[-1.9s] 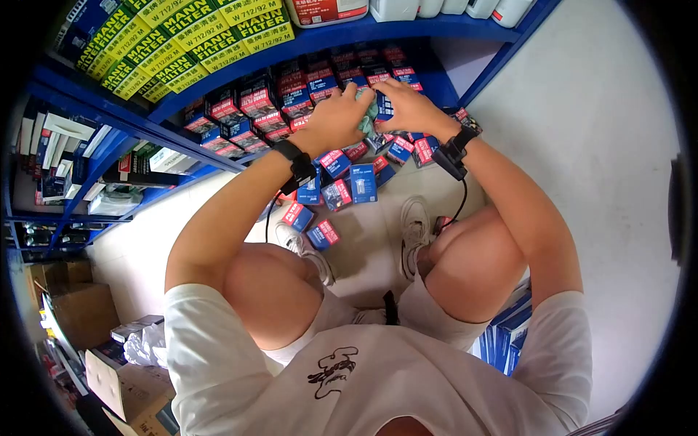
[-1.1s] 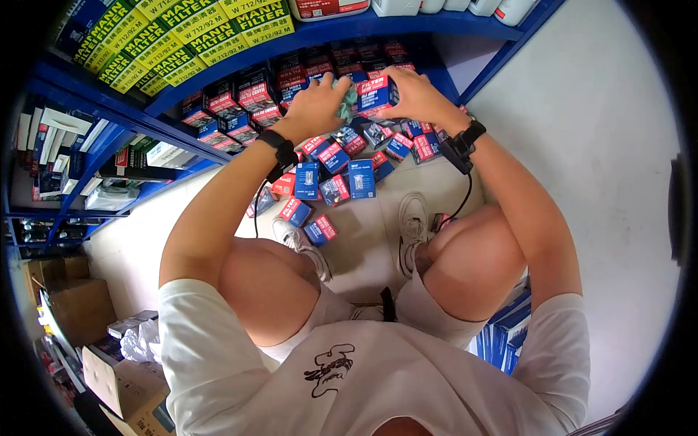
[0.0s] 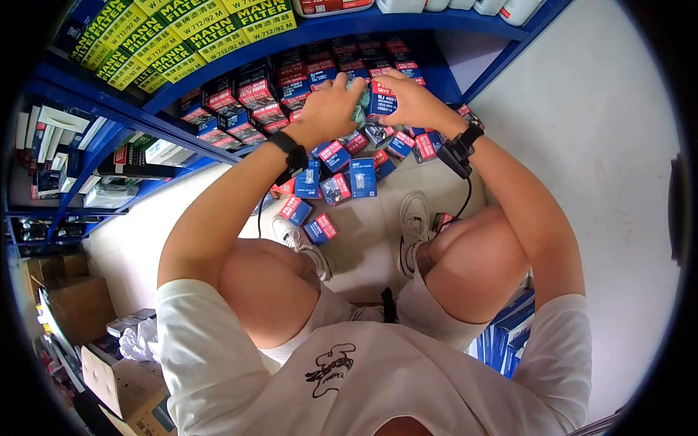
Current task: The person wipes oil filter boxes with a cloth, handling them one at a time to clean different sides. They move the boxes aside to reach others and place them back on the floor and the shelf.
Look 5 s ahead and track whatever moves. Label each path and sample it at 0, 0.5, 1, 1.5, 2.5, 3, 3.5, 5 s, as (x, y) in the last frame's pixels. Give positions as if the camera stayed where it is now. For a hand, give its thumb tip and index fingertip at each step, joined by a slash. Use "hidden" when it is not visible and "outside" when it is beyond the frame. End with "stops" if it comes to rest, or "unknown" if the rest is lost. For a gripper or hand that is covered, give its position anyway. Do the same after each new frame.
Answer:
green cleaning cloth: (360, 106) (340, 113) (353, 105) (343, 103) (341, 122) (351, 138) (352, 148) (353, 154)
blue and red oil filter box: (383, 99) (374, 90) (382, 91) (402, 112) (436, 110) (422, 112) (418, 106) (419, 102)
left hand: (352, 119)/(359, 82) (333, 127)/(339, 91) (350, 120)/(350, 83) (337, 119)/(341, 81) (331, 134)/(347, 99) (340, 145)/(356, 116) (338, 157)/(358, 129) (339, 164)/(358, 136)
right hand: (381, 117)/(373, 77) (381, 109)/(378, 68) (387, 114)/(385, 74) (413, 128)/(403, 89) (448, 122)/(433, 91) (431, 122)/(424, 97) (426, 112)/(420, 94) (410, 113)/(416, 117)

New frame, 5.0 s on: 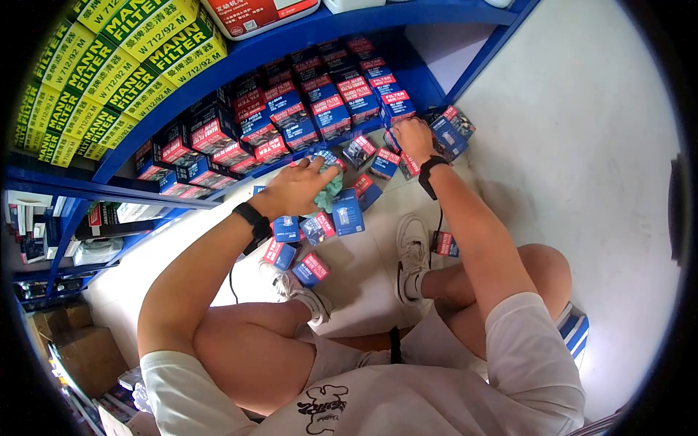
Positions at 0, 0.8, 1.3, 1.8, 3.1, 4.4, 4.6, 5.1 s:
blue and red oil filter box: (409, 166) (409, 166) (409, 166) (409, 166) (409, 166) (407, 168) (386, 159) (380, 160)
right hand: (390, 127)/(398, 129) (388, 126)/(390, 116) (393, 126)/(392, 119) (391, 113)/(389, 105) (423, 150)/(419, 139) (411, 174)/(416, 151) (391, 159)/(399, 132) (394, 177)/(374, 137)

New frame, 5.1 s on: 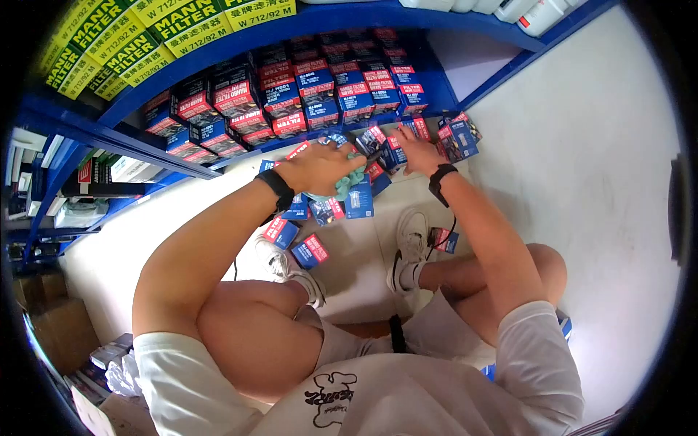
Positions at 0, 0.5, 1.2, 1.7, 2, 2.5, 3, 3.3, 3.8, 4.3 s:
green cleaning cloth: (350, 180) (344, 160) (302, 148) (271, 158) (274, 144) (279, 147) (275, 150) (278, 145) (270, 137) (296, 145)
blue and red oil filter box: (416, 130) (408, 140) (362, 137) (385, 147) (395, 143) (393, 144) (384, 142) (380, 146) (373, 143) (362, 136)
left hand: (329, 189)/(357, 160) (327, 172)/(349, 139) (291, 162)/(306, 121) (262, 169)/(276, 132) (264, 157)/(280, 119) (268, 158)/(287, 125) (265, 158)/(283, 129) (265, 151)/(284, 122) (254, 148)/(276, 112) (281, 156)/(303, 121)
right hand: (405, 171)/(393, 129) (419, 154)/(411, 119) (375, 152)/(363, 115) (398, 162)/(386, 121) (406, 159)/(396, 120) (405, 163)/(397, 124) (395, 158)/(387, 117) (392, 161)/(380, 119) (385, 157)/(373, 118) (373, 150)/(363, 113)

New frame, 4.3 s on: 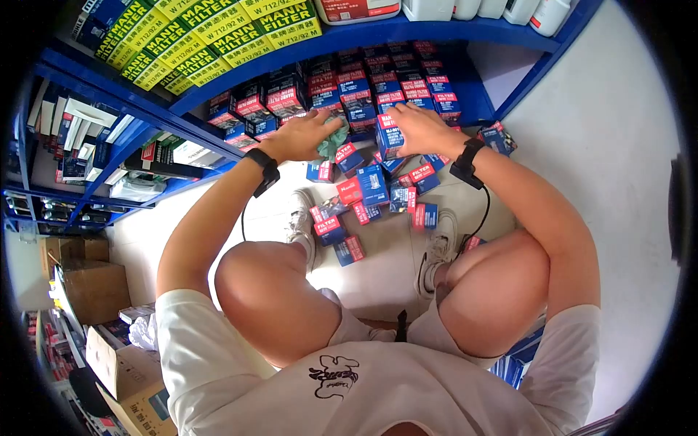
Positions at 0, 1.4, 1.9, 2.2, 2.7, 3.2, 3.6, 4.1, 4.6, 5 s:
green cleaning cloth: (334, 141) (373, 135) (370, 137) (371, 146) (369, 144) (357, 131) (359, 131) (368, 124) (367, 130) (372, 129)
blue and red oil filter box: (392, 135) (391, 127) (388, 128) (388, 122) (385, 135) (383, 117) (386, 123) (393, 119) (394, 126) (397, 117)
left hand: (320, 149)/(339, 120) (368, 144)/(371, 110) (364, 146)/(366, 111) (362, 152)/(364, 120) (362, 152)/(362, 120) (356, 144)/(349, 112) (364, 138)/(359, 106) (368, 131)/(366, 101) (362, 140)/(363, 108) (371, 140)/(367, 106)
right hand: (402, 149)/(393, 115) (392, 149)/(385, 105) (388, 145)/(378, 104) (389, 141)/(380, 99) (389, 155)/(378, 112) (393, 132)/(390, 86) (394, 140)/(384, 99) (398, 138)/(389, 96) (405, 144)/(401, 105) (402, 139)/(390, 92)

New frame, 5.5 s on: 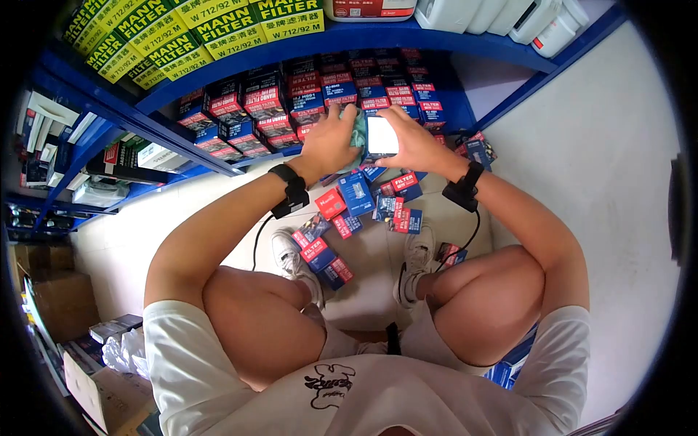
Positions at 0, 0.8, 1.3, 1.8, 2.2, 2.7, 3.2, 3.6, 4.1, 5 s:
green cleaning cloth: (358, 135) (342, 137) (350, 137) (347, 128) (351, 140) (349, 143) (369, 145) (355, 142) (360, 148) (343, 153)
blue and red oil filter box: (383, 136) (379, 124) (382, 126) (380, 134) (385, 118) (379, 145) (387, 143) (380, 138) (385, 130) (373, 156)
left hand: (352, 144)/(351, 110) (340, 144)/(335, 106) (348, 150)/(346, 113) (345, 137)/(344, 100) (351, 140)/(343, 105) (348, 144)/(342, 108) (365, 157)/(365, 119) (355, 146)/(349, 109) (359, 155)/(352, 118) (337, 159)/(341, 124)
right hand: (381, 162)/(376, 111) (390, 142)/(394, 91) (391, 148)/(388, 99) (391, 157)/(379, 111) (385, 134)/(400, 98) (380, 154)/(384, 99) (382, 160)/(384, 112) (379, 159)/(378, 109) (386, 152)/(383, 101) (388, 171)/(359, 141)

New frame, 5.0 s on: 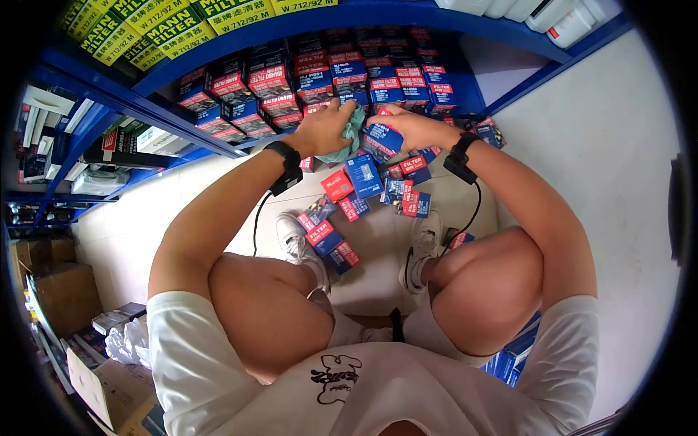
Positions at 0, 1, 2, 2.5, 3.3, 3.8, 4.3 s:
green cleaning cloth: (351, 133) (351, 152) (364, 143) (365, 149) (353, 133) (345, 122) (348, 124)
blue and red oil filter box: (383, 137) (379, 140) (398, 117) (394, 128) (392, 112) (380, 122) (381, 133)
left hand: (345, 139)/(350, 103) (354, 153)/(357, 118) (371, 137)/(365, 104) (370, 143)/(362, 105) unknown
right hand: (398, 152)/(368, 121) (380, 157)/(371, 115) (396, 142)/(386, 95) (396, 151)/(384, 107) (405, 132)/(393, 88) (391, 146)/(382, 100) (387, 138)/(385, 89)

